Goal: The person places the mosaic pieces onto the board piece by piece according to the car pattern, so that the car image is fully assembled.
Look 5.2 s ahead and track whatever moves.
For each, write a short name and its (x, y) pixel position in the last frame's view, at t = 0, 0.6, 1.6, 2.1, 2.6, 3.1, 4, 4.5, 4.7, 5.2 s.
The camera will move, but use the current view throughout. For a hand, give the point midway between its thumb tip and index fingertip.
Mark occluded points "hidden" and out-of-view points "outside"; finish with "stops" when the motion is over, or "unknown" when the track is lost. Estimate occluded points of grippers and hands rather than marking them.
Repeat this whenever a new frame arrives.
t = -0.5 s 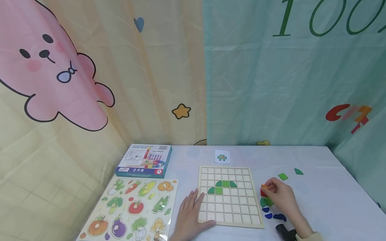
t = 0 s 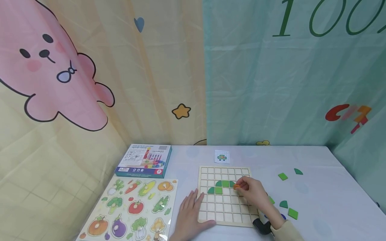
orange square tile: (237, 187) (228, 190) stops
right hand: (236, 189) (226, 192) (226, 192) (226, 194) (240, 190) (258, 189) (262, 191) stops

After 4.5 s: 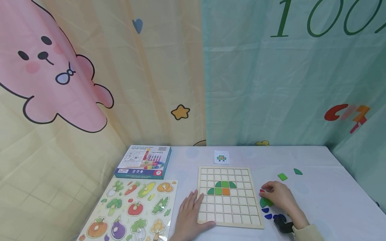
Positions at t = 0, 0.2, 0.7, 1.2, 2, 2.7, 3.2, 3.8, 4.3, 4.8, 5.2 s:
red quarter-circle tile: (262, 191) (263, 191) (264, 190) (264, 190) (249, 187) (234, 191) stops
right hand: (261, 193) (261, 193) (261, 194) (262, 193) (246, 191) (233, 193) (233, 193) (234, 195) (253, 189) (269, 191) (277, 200)

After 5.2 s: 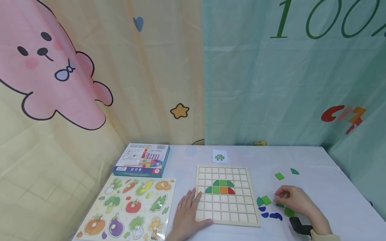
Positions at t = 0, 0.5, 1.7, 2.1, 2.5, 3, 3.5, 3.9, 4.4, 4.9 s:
dark green quarter-circle tile: (280, 204) (280, 203) (280, 201) (279, 200) (277, 195) (270, 188) (252, 188) (243, 187) (239, 189) (238, 191)
right hand: (274, 199) (278, 205) (279, 203) (279, 202) (278, 197) (268, 191) (253, 190) (242, 189) (238, 191) (238, 192)

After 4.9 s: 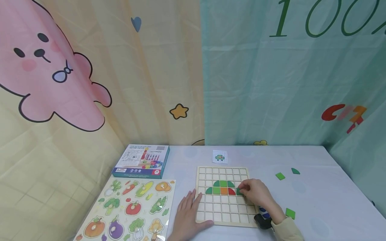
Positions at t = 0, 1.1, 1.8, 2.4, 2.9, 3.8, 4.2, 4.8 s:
dark green quarter-circle tile: (261, 202) (261, 202) (261, 202) (261, 202) (261, 199) (263, 195) (261, 195) (245, 189)
right hand: (239, 192) (243, 195) (274, 193) (263, 201) (261, 202) (263, 199) (262, 197) (244, 191)

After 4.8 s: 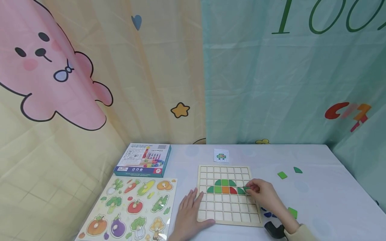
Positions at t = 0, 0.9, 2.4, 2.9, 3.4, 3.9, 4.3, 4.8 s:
dark green quarter-circle tile: (247, 188) (211, 194) stops
right hand: (246, 191) (212, 195) (210, 199) (213, 198) (238, 194) (268, 194) (271, 199) (271, 202)

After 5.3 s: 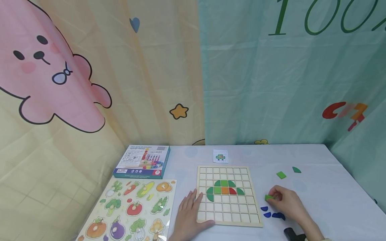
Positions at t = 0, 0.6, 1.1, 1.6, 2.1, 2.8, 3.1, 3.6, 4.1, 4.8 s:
light green square tile: (269, 198) (248, 193) (227, 196) (219, 197) stops
right hand: (268, 199) (246, 195) (226, 198) (219, 197) (217, 197) (218, 198) (218, 198) (219, 200) (240, 198) (278, 206)

